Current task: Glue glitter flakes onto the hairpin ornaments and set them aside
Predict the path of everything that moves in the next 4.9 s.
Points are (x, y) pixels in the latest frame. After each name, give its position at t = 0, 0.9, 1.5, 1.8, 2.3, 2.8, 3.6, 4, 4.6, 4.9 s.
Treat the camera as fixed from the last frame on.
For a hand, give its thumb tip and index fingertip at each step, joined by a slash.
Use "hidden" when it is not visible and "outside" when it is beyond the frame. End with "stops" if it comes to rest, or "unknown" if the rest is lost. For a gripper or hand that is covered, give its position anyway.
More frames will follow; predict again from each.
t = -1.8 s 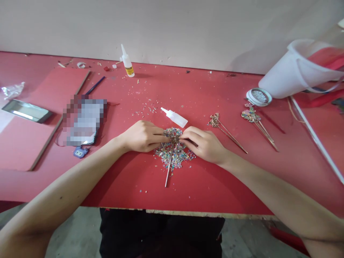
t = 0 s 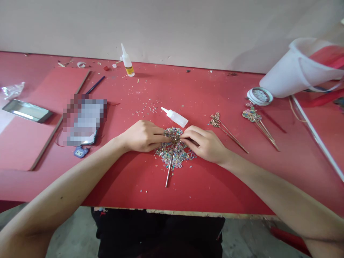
thin small pick: (182, 138) (183, 138) (182, 140) (182, 140) (183, 150) (183, 151) (183, 159) (183, 153) stops
right hand: (183, 139)/(181, 140) (184, 140)/(181, 140) (183, 141)/(181, 141) (183, 141)/(181, 142) (186, 152)/(186, 153) (186, 154)/(185, 153) (186, 158)/(185, 158) (186, 153)/(185, 152) stops

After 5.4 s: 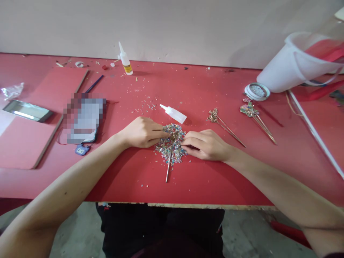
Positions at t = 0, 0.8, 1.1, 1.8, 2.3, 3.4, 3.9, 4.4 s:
left hand: (161, 135)/(169, 136) (160, 135)/(169, 135) (160, 135)/(169, 134) (161, 135)/(169, 134) (161, 135)/(169, 134) (182, 167)/(189, 163) unknown

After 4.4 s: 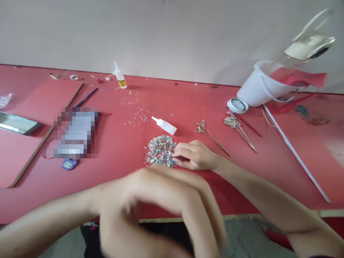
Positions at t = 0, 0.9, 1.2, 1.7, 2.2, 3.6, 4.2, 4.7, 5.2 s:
gold hairpin with ornamental head: (164, 156) (164, 156) (164, 156) (164, 156) (164, 156) (158, 168) stops
left hand: outside (153, 142)/(153, 143) (154, 143)/(149, 145) (154, 139)/(154, 139) (154, 138)/(152, 143) (157, 151)/(162, 149) stops
right hand: (176, 159)/(175, 158) (175, 157)/(175, 154) (176, 156)/(175, 154) (180, 147)/(178, 146) (178, 144)/(175, 141) (177, 144)/(174, 143) (179, 142)/(177, 141) (180, 141)/(178, 141) (179, 144)/(177, 143)

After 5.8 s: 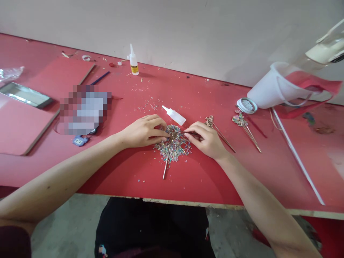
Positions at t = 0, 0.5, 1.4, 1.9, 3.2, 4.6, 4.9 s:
thin small pick: (188, 132) (188, 132) (187, 133) (186, 134) (175, 142) (172, 145) (171, 144)
left hand: (165, 139)/(169, 138) (164, 137)/(169, 136) (163, 133)/(167, 133) (164, 133)/(161, 132) (162, 127)/(164, 129) stops
right hand: (187, 135)/(185, 135) (187, 134)/(186, 134) (187, 136)/(185, 135) (186, 137)/(184, 136) (175, 144)/(174, 142) (173, 146)/(170, 145) (172, 146)/(170, 145)

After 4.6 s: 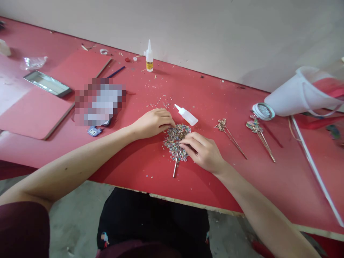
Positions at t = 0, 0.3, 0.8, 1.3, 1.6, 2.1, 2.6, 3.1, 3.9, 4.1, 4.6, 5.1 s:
thin small pick: (182, 144) (182, 143) (183, 148) (183, 145) (186, 145) (192, 149) (194, 149) (194, 145) stops
left hand: (173, 125)/(175, 128) (173, 125)/(174, 128) (172, 125)/(174, 129) (173, 125)/(175, 128) (172, 129)/(177, 132) (168, 137)/(174, 145) stops
right hand: (183, 145)/(180, 144) (183, 145)/(180, 144) (183, 149)/(181, 148) (184, 148)/(182, 146) (187, 148)/(185, 146) (193, 151)/(191, 150) (194, 151)/(192, 149) (195, 148)/(192, 147) stops

